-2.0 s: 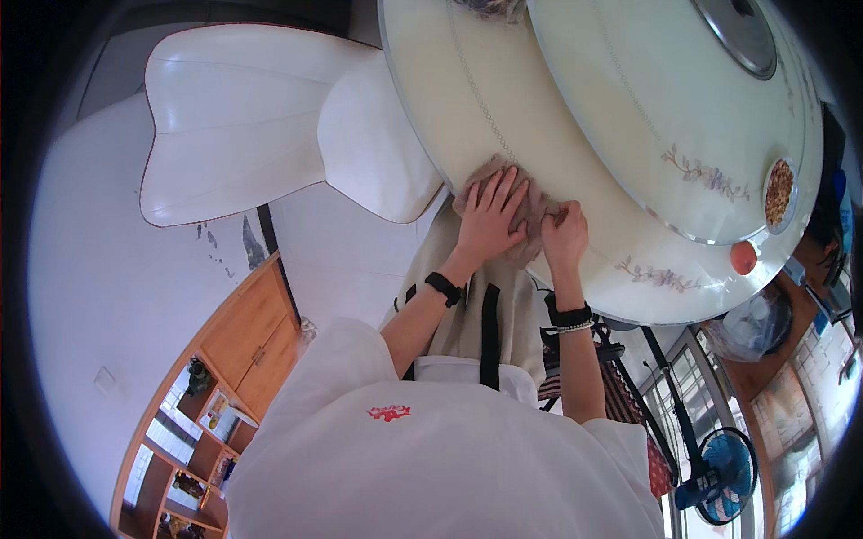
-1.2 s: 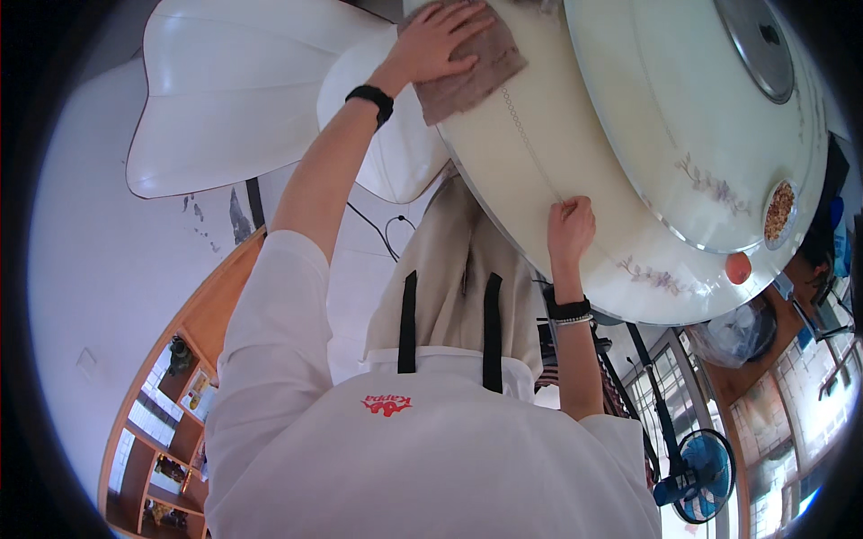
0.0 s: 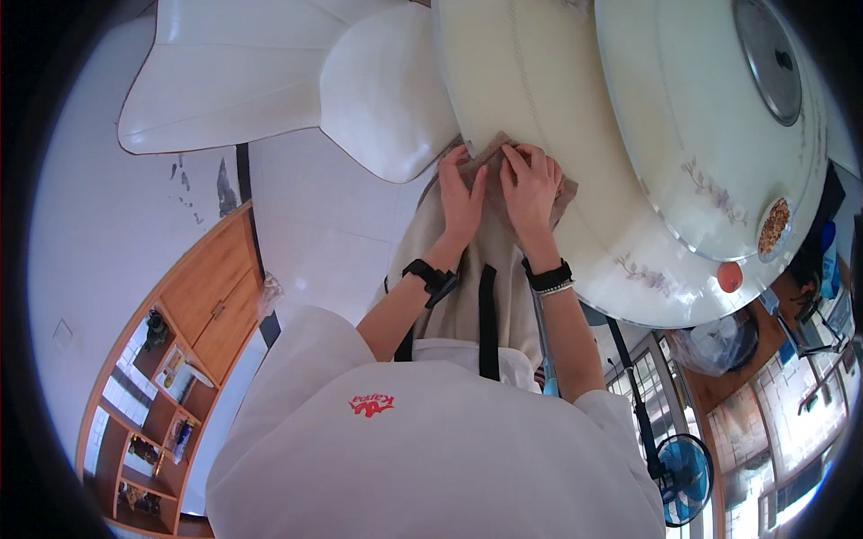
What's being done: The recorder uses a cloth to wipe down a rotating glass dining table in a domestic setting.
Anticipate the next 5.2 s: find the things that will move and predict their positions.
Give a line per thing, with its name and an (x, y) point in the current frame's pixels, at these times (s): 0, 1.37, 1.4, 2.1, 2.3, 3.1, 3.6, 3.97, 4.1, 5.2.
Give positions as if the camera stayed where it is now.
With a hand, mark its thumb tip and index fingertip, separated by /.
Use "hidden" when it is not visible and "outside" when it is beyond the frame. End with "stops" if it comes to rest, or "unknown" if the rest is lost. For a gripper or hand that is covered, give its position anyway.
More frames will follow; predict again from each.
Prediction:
left hand: (483, 167)/(465, 144) (464, 134)/(457, 130) (464, 135)/(456, 129) (465, 130)/(460, 133) (468, 130)/(465, 136) (481, 134)/(481, 135) (477, 126)/(476, 138) (473, 126)/(480, 137) stops
right hand: (505, 161)/(507, 145) (473, 148)/(474, 119) (473, 150)/(474, 120) (470, 148)/(471, 116) (475, 148)/(473, 116) (491, 152)/(503, 138) (485, 129)/(498, 126) stops

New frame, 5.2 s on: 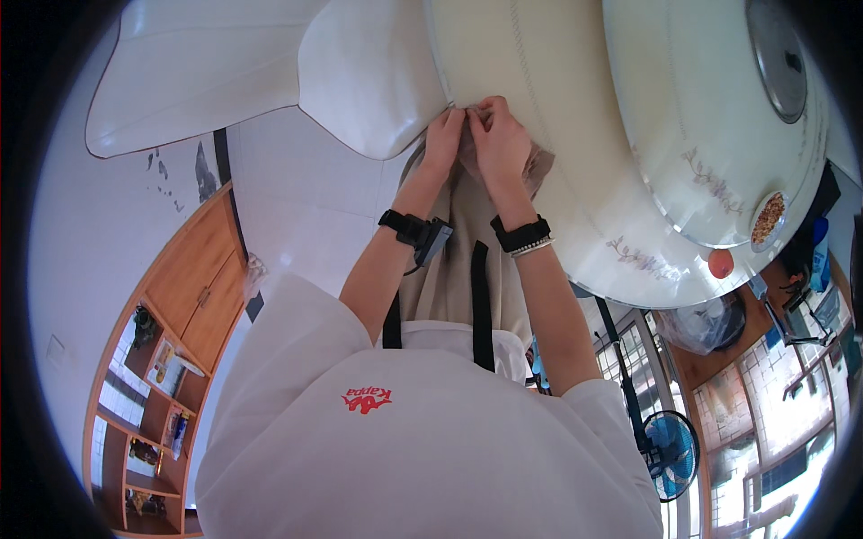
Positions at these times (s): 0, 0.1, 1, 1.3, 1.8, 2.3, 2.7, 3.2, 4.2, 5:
brown cleaning cloth: (512, 155) (512, 154) (514, 155) (514, 151) (512, 151) (512, 155) (511, 147) (504, 141) (541, 99) (547, 102)
left hand: (459, 105)/(469, 116) (459, 105)/(469, 114) (459, 103)/(467, 114) (457, 98)/(470, 111) (459, 101)/(468, 109) (458, 103)/(467, 113) (460, 94)/(463, 100) (484, 141)/(478, 101) (570, 85)/(574, 44) (574, 84)/(573, 42)

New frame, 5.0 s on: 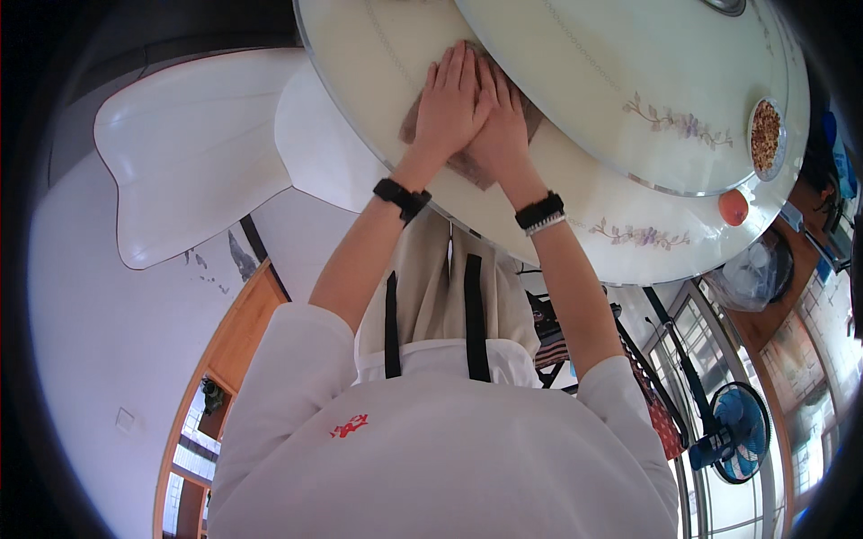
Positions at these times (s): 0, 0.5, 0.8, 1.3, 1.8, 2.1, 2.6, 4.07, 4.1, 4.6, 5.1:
brown cleaning cloth: (472, 119) (457, 81) (467, 102) (472, 163) (468, 121) (470, 101) (472, 124) (473, 109) (470, 111) (468, 125) (477, 104)
left hand: (489, 90)/(472, 51) (495, 41)/(470, 4) (496, 75)/(469, 33) (483, 153)/(469, 110) (492, 88)/(484, 53) (496, 61)/(489, 33) (496, 112)/(489, 81) (491, 87)/(476, 60) (488, 95)/(474, 67) (509, 107)/(478, 73) (522, 71)/(490, 35)
right hand: (462, 105)/(473, 63) (452, 60)/(464, 32) (457, 90)/(471, 49) (445, 172)/(467, 123) (444, 111)/(472, 69) (446, 90)/(474, 49) (449, 141)/(479, 93) (452, 123)/(474, 75) (449, 129)/(472, 80) (444, 144)/(464, 97) (464, 92)/(485, 58)

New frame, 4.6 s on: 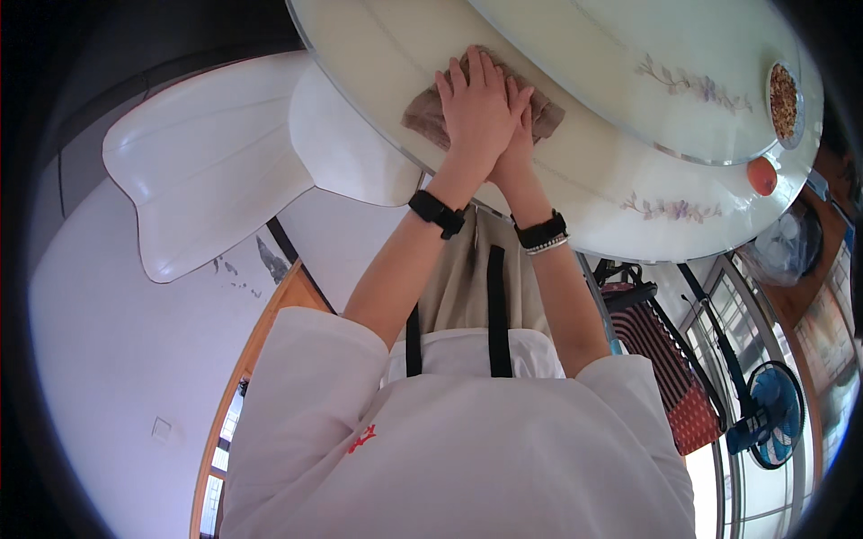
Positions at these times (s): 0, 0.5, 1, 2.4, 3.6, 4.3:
brown cleaning cloth: (484, 108) (490, 85) (525, 116) (542, 119) (600, 189) (692, 136)
round glass turntable: (655, 34) (655, 34) (655, 34) (655, 34) (707, 30) (688, 13)
left hand: (523, 85)/(487, 54) (531, 47)/(492, 14) (553, 114)/(527, 66) (543, 84)/(512, 44) (459, 10)/(461, 9) (459, 11)/(459, 14)
right hand: (462, 129)/(475, 79) (475, 75)/(492, 38) (522, 106)/(535, 69) (516, 97)/(521, 61) (609, 188)/(618, 169) (685, 132)/(710, 124)

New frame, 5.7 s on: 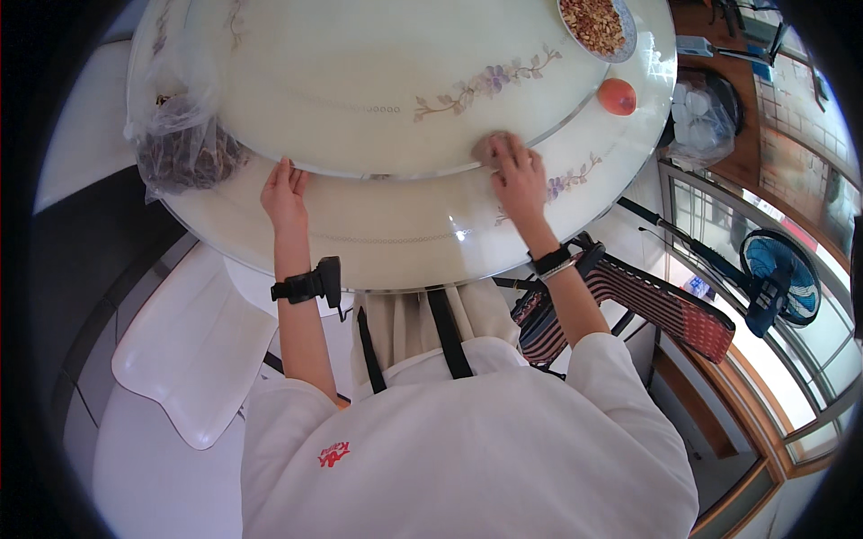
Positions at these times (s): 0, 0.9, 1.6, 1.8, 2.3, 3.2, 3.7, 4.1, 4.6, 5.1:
brown cleaning cloth: (498, 152) (548, 116) (429, 166) (479, 121) (412, 169) (486, 115) (411, 167) (511, 130) (435, 166) (510, 148)
left hand: (283, 158)/(286, 156) (282, 157)/(285, 155) (303, 164)/(309, 163) (307, 164)/(313, 162) (333, 167)/(338, 166) (329, 169)/(337, 167) (330, 164)/(336, 164) (329, 164)/(333, 164) (334, 168)/(341, 166) (342, 168)/(349, 166)
right hand: (499, 171)/(497, 136) (541, 116)/(545, 98) (432, 170)/(423, 150) (481, 126)/(479, 102) (418, 170)/(417, 153) (482, 115)/(494, 107) (417, 166)/(422, 153) (508, 131)/(518, 123) (439, 173)/(445, 157) (505, 150)/(516, 141)

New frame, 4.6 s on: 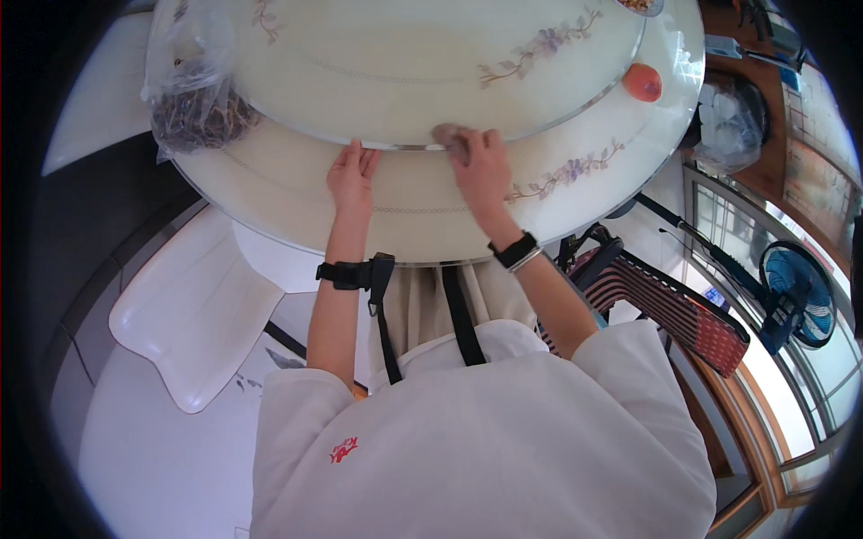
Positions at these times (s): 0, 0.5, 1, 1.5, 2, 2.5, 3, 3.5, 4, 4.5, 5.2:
brown cleaning cloth: (456, 143) (533, 130) (450, 153) (504, 142) (458, 176) (444, 177) (521, 160) (455, 173) (491, 168) (492, 163) (461, 177)
round glass turntable: (431, 32) (433, 32) (436, 36) (440, 36) (436, 43) (435, 48) (437, 51) (440, 54) (442, 56) (438, 53) (439, 36)
left hand: (353, 139)/(360, 138) (361, 139)/(368, 138) (362, 140)/(368, 138) (359, 140)/(363, 140) (352, 140)/(360, 138) (360, 140)/(377, 141) (360, 139)/(376, 143) (363, 139)/(377, 141) (365, 139)/(381, 144) (367, 138)/(382, 143) (370, 144)/(387, 150)
right hand: (459, 150)/(467, 134) (528, 132)/(540, 124) (455, 158)/(466, 142) (496, 143)/(520, 136) (480, 156)/(482, 154) (462, 141)/(467, 143) (535, 129)/(535, 132) (462, 143)/(463, 147) (503, 133)/(506, 139) (507, 131)/(505, 135) (480, 142)/(481, 143)

